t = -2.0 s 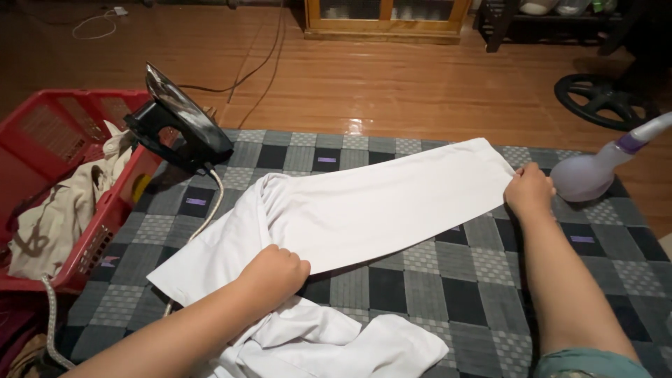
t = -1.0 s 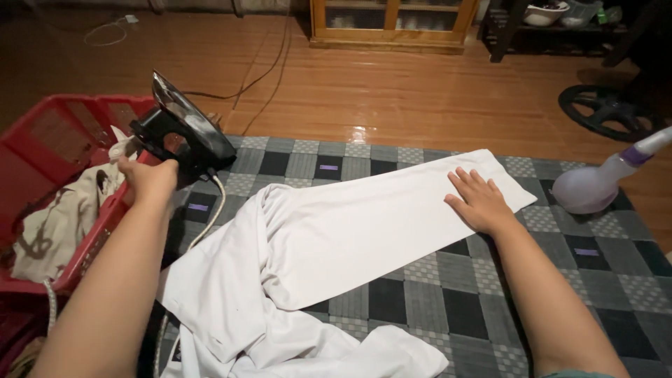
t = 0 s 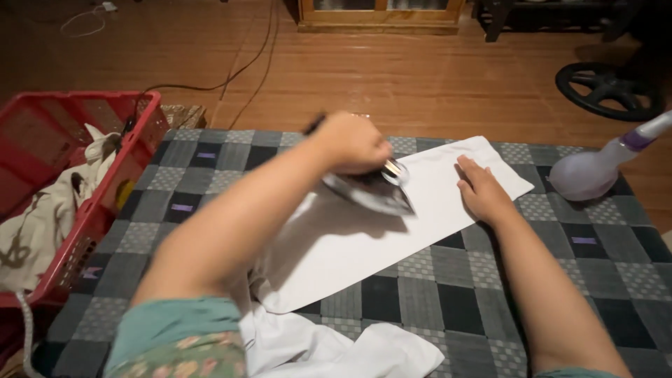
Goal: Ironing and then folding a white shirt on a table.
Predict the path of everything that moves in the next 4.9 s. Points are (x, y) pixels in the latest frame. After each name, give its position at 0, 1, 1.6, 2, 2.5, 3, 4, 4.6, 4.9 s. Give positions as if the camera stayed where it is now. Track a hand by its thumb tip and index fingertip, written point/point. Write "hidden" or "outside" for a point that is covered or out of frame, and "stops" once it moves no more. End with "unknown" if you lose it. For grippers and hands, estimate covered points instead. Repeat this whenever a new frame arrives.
white shirt: (326, 262) (326, 262) (326, 262) (326, 262) (326, 262) (326, 262) (326, 262) (303, 260) (304, 263)
black clothes iron: (362, 181) (359, 213) (347, 238) (345, 263) (366, 177) (379, 167) (324, 188) (324, 188) (328, 200)
left hand: (389, 149)/(367, 153) (385, 181)/(368, 185) (368, 201)/(346, 215) (365, 233)/(345, 238) (379, 134)/(361, 144) (404, 136)/(391, 138) (350, 156)/(332, 156) (351, 150)/(334, 154) (358, 153)/(339, 163)
right hand: (460, 183)/(459, 159) (460, 181)/(455, 163) (462, 178)/(456, 160) (460, 178)/(463, 157) (466, 174)/(472, 153) (509, 173)/(512, 158) (320, 306)/(290, 274) (293, 315)/(274, 294) (330, 292)/(309, 273)

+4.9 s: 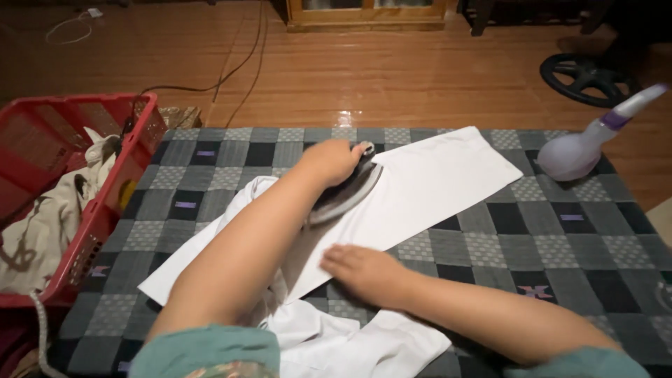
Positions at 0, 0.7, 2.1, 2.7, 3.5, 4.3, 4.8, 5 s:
white shirt: (320, 242) (320, 242) (320, 242) (320, 242) (360, 191) stops
black clothes iron: (342, 189) (347, 218) (487, 164) (437, 159) (467, 141) (460, 139) (463, 156) (478, 153)
left hand: (366, 144)/(347, 156) (379, 184)/(354, 189) (523, 130)/(496, 134) (470, 126)/(448, 130) (505, 104)/(479, 108) (484, 95)/(464, 109) (499, 127)/(475, 126) (522, 117)/(493, 122)
right hand: (346, 278)/(324, 261) (511, 162)/(499, 147) (556, 142)/(541, 134) (509, 157)/(521, 147) (515, 157)/(534, 144) (519, 155)/(533, 144) (529, 153)/(534, 144) (541, 147)/(544, 141)

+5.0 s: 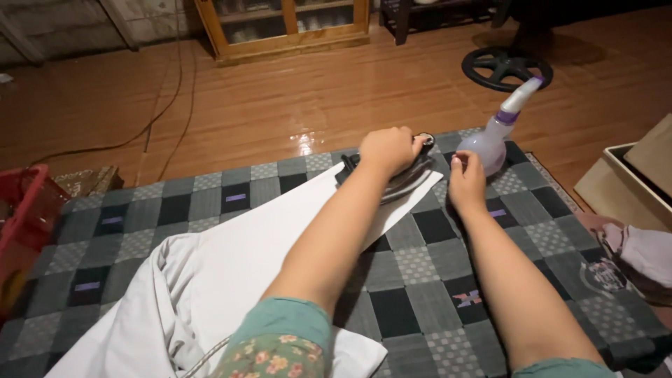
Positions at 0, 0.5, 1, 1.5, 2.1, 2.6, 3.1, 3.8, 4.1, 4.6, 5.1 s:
white shirt: (231, 268) (231, 268) (231, 268) (245, 284) (214, 263) (280, 277) (222, 316) (200, 272) (201, 301) (175, 342) (175, 342)
black clothes iron: (395, 176) (396, 177) (347, 199) (260, 203) (358, 159) (347, 191) (235, 226) (336, 258) (385, 226) (342, 259) (57, 173)
left hand: (426, 136)/(404, 143) (430, 150)/(409, 148) (368, 164)/(351, 166) (274, 162)/(253, 171) (381, 118)/(364, 125) (368, 153)/(353, 160) (251, 190)/(238, 192) (361, 217)/(339, 220) (414, 183)/(391, 185) (375, 218)/(353, 220) outside/(4, 154)
right hand: (457, 159)/(459, 153) (460, 155)/(462, 152) (434, 170)/(439, 170) (439, 165)/(446, 162) (442, 169)/(451, 158) (445, 170)/(454, 159) (444, 177)/(454, 166) (442, 173)/(454, 163) (457, 172)/(454, 161) (427, 177)/(434, 161) (406, 202)/(416, 187)

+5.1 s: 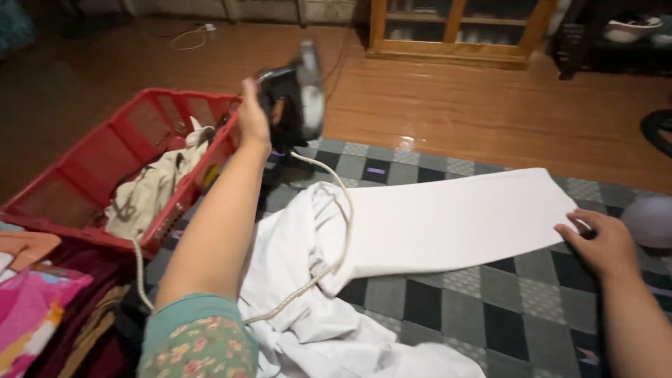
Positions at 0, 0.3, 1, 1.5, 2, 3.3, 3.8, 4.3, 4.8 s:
white shirt: (352, 257) (352, 257) (352, 257) (352, 257) (365, 241) (446, 207) (516, 165) (564, 182) (523, 139)
black clothes iron: (291, 102) (250, 125) (258, 115) stops
left hand: (243, 82)/(265, 79) (212, 126)/(234, 125) (308, 272)/(297, 260) (166, 205)/(166, 204) (281, 241)/(271, 225) (337, 272)/(335, 262) (443, 32)/(454, 10) (432, 240)/(438, 228) (339, 207)/(342, 185)
right hand: (556, 229)/(573, 219) (562, 229)/(580, 220) (503, 254)/(505, 234) (530, 233)/(524, 224) (447, 198)/(439, 185) outside outside outside outside

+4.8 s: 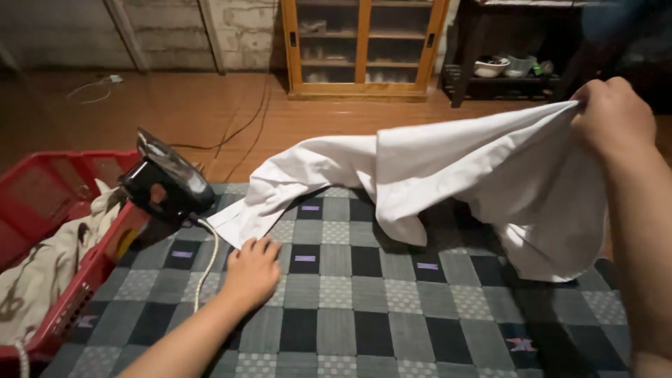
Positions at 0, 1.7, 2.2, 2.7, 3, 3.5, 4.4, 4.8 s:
white shirt: (430, 173) (447, 148) (429, 235) (428, 297) (416, 297) (411, 309) (329, 297) (329, 297)
translucent spray bottle with purple collar: (585, 209) (585, 209) (585, 209) (585, 209) (585, 209) (585, 209) (451, 217) (227, 296)
left hand: (275, 266)/(275, 242) (283, 108)/(296, 91) (269, 274)/(273, 257) (274, 306)/(250, 304) (286, 300)/(276, 295) (240, 331)/(237, 308) (275, 289)/(270, 266) (236, 323)/(231, 288)
right hand: (585, 109)/(583, 103) (666, 139)/(656, 124) unknown

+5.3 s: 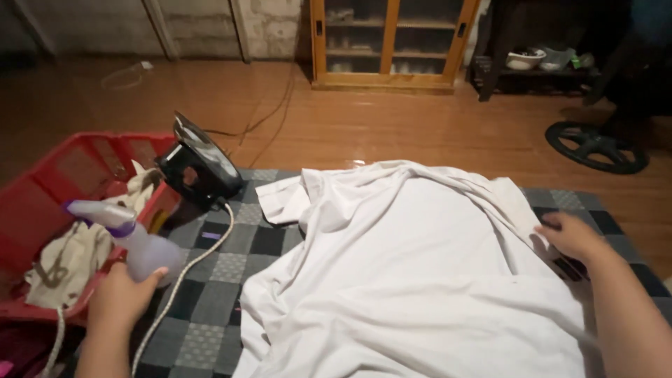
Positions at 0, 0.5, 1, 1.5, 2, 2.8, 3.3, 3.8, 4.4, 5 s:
white shirt: (415, 273) (433, 281) (457, 278) (479, 268) (470, 280) (460, 276) (438, 264) (447, 270) (441, 269) (437, 264)
translucent spray bottle with purple collar: (147, 252) (162, 251) stops
left hand: (165, 273)/(136, 271) (236, 271)/(211, 260) (332, 181)/(306, 170) (365, 242)/(382, 243) (396, 278)/(405, 252) (347, 209)/(339, 202) (303, 156)/(295, 158) (299, 206)/(284, 209) (305, 195)/(301, 194) (320, 202)/(309, 194)
right hand: (534, 230)/(540, 220) (593, 245)/(603, 241) (605, 267)/(612, 262) (512, 204)/(496, 182) (494, 211)/(486, 204) (529, 203)/(526, 183) (588, 214)/(592, 215) (591, 277)/(595, 255) (604, 231)/(609, 229) (588, 237)/(598, 231)

